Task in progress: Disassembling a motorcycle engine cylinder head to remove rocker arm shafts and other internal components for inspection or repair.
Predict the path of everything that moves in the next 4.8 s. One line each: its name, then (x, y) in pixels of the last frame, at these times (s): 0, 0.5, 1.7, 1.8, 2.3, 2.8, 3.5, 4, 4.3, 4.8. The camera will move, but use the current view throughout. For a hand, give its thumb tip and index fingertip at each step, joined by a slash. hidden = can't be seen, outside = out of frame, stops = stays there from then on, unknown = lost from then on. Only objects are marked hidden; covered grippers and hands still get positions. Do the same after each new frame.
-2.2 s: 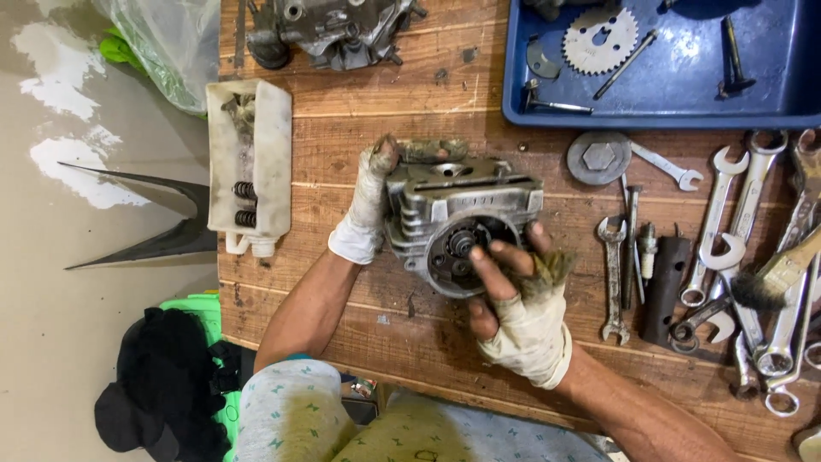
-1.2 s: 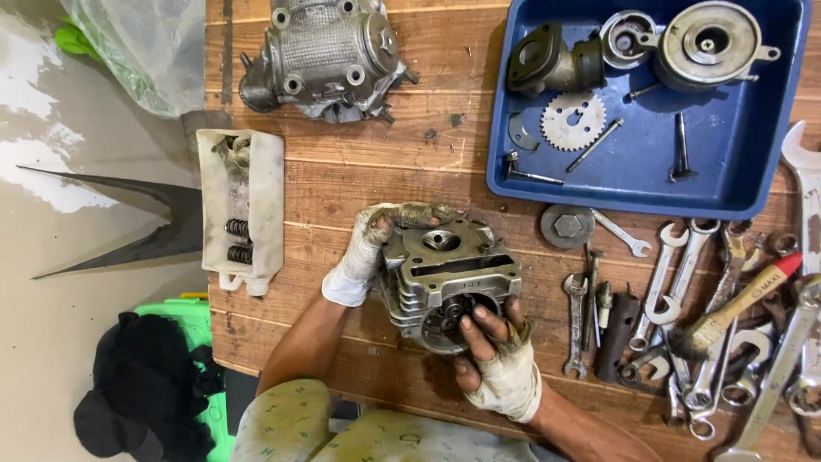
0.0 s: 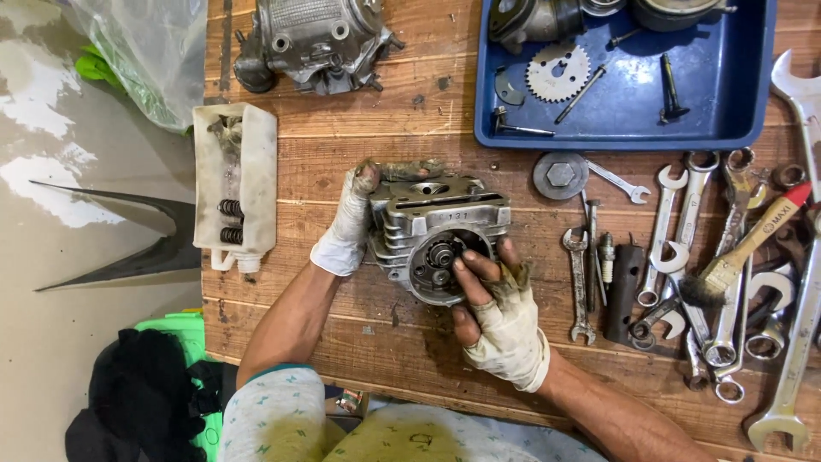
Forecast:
left hand: (377, 169)/(425, 173) (377, 167)/(424, 172) (381, 168)/(425, 168) (378, 170)/(424, 173) (392, 155)/(441, 165) (447, 129)/(486, 147) (389, 148)/(440, 155) (404, 158)/(448, 170) (381, 162)/(423, 175) (432, 138)/(449, 116)

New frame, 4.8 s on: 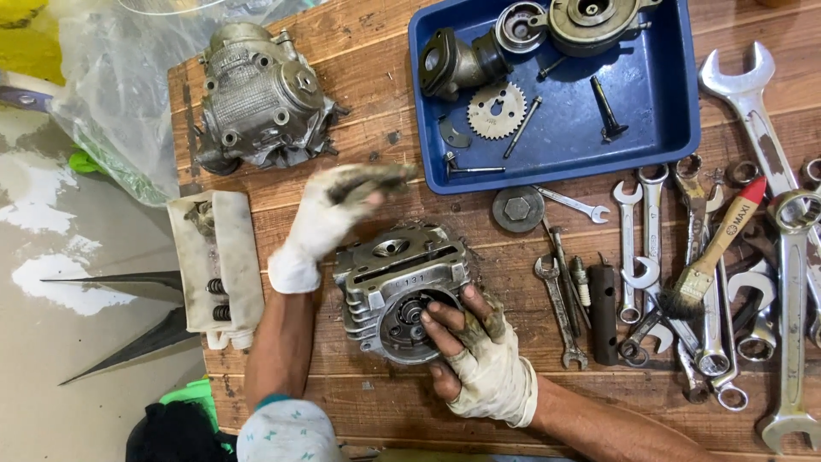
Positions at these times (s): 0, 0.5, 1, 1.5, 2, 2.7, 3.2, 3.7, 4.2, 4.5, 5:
dark elbow intake pipe: (459, 64) (459, 64) (479, 56) (477, 81) (484, 104) (534, 54) (522, 94) (532, 95) stops
toothed cam sprocket: (496, 109) (496, 109) (496, 109) (494, 126) (496, 148) stops
small round metal cap: (521, 27) (521, 27) (521, 27) (521, 27) (521, 27) (521, 27) (521, 27) (556, 63) (628, 69) stops
left hand: (382, 196)/(393, 173) (472, 157)/(453, 148) (485, 109)/(473, 113) (464, 119)/(473, 51) (457, 139)/(477, 77) (506, 87)/(517, 32) (502, 87)/(472, 69) (499, 41)/(518, 30) (503, 35)/(497, 20) (510, 33)/(517, 16) (528, 42)/(538, 19)

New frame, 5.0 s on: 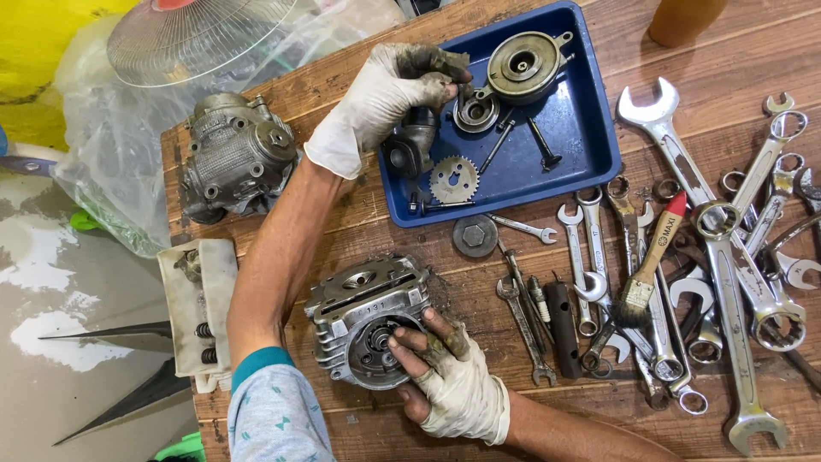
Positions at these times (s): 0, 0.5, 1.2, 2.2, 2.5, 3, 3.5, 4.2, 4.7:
round metal cover with two ears: (523, 67) (523, 67) (523, 67) (528, 65) (532, 61) (516, 124) (469, 65) (510, 56) (525, 58)
short dark bolt: (462, 92) (447, 146) (444, 192) (511, 173) stops
left hand: (458, 93)/(464, 74) (447, 167)/(459, 131) (436, 196)/(457, 135) (538, 115)/(532, 27) (547, 94)/(546, 20) (533, 152)/(529, 83) (426, 18)/(500, 10) (535, 89)/(535, 39) (516, 99)/(539, 4)

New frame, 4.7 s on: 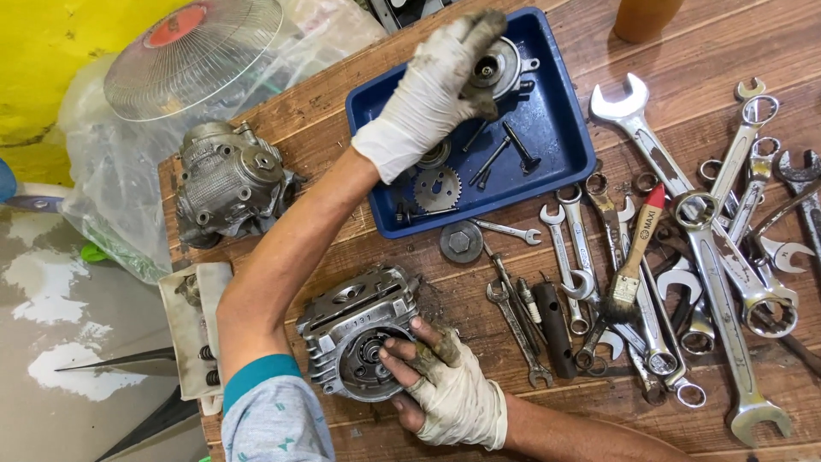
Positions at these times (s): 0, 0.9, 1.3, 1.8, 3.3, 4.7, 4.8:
small metal sleeve: hidden hidden (445, 100) (441, 108) (427, 134) (415, 160) (414, 160)
left hand: (488, 108)/(496, 17) (438, 114)/(437, 111) (440, 99)/(454, 86) (438, 109)/(453, 96) (433, 152)/(429, 93) (419, 173)/(413, 121) (419, 174)/(412, 121)

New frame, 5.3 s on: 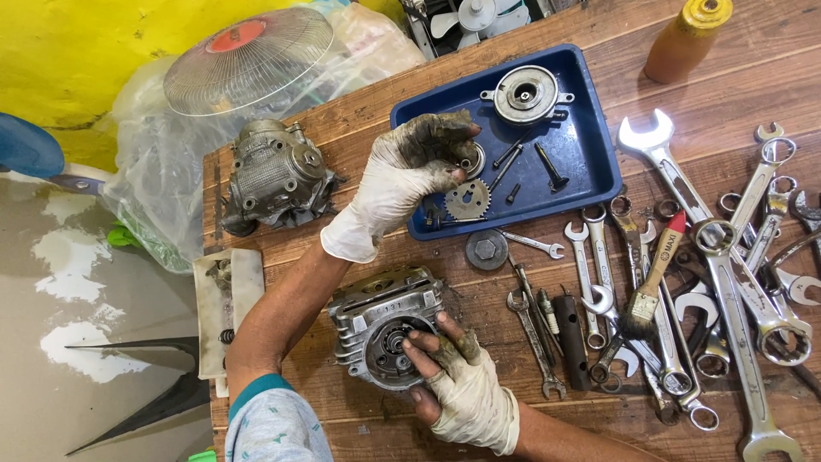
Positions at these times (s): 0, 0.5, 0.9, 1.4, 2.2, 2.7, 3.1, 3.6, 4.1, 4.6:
short dark bolt: (513, 194) (513, 194) (516, 188) (521, 181) (501, 173) (464, 184) (473, 192) (473, 186) (481, 204) (474, 206)
small metal sleeve: (464, 164) hidden hidden hidden hidden hidden (466, 198) (469, 197) hidden hidden
left hand: (465, 177)/(464, 128) (492, 183)/(501, 163) (494, 184)/(524, 189) (512, 188)/(530, 169) (498, 172)/(506, 167) (470, 179)/(477, 168) (476, 207)/(480, 187) (480, 211)/(484, 170) (470, 207)/(474, 185) (470, 212)/(471, 193)
right hand: (418, 387)/(408, 345) (418, 388)/(411, 344) (419, 387)/(411, 343) (419, 386)/(411, 343) (419, 387)/(411, 343) (476, 271)/(483, 246) (473, 198)/(487, 176) (479, 200)/(484, 178) (479, 199)/(484, 187) (475, 208)/(480, 200)

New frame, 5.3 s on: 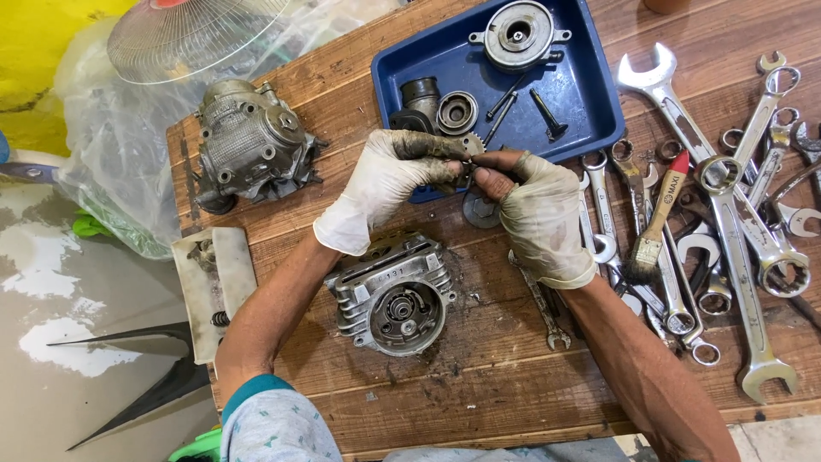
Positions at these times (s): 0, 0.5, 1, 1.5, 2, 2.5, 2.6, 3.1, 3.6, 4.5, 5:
left hand: (454, 159)/(464, 160) (446, 167)/(465, 171) (460, 171)/(466, 156) (463, 174)/(461, 155) (474, 175)/(471, 153) (474, 168)/(473, 150) (472, 168)/(470, 150) (468, 170)/(467, 154) stops
right hand: (471, 166)/(473, 158) (472, 166)/(475, 158) (473, 166)/(474, 160) (472, 166)/(473, 160) (471, 168)/(475, 163) (480, 164)/(486, 152) (477, 166)/(483, 153) (485, 178)/(478, 163) (492, 179)/(478, 168) (482, 175)/(478, 164) (483, 175)/(477, 165)

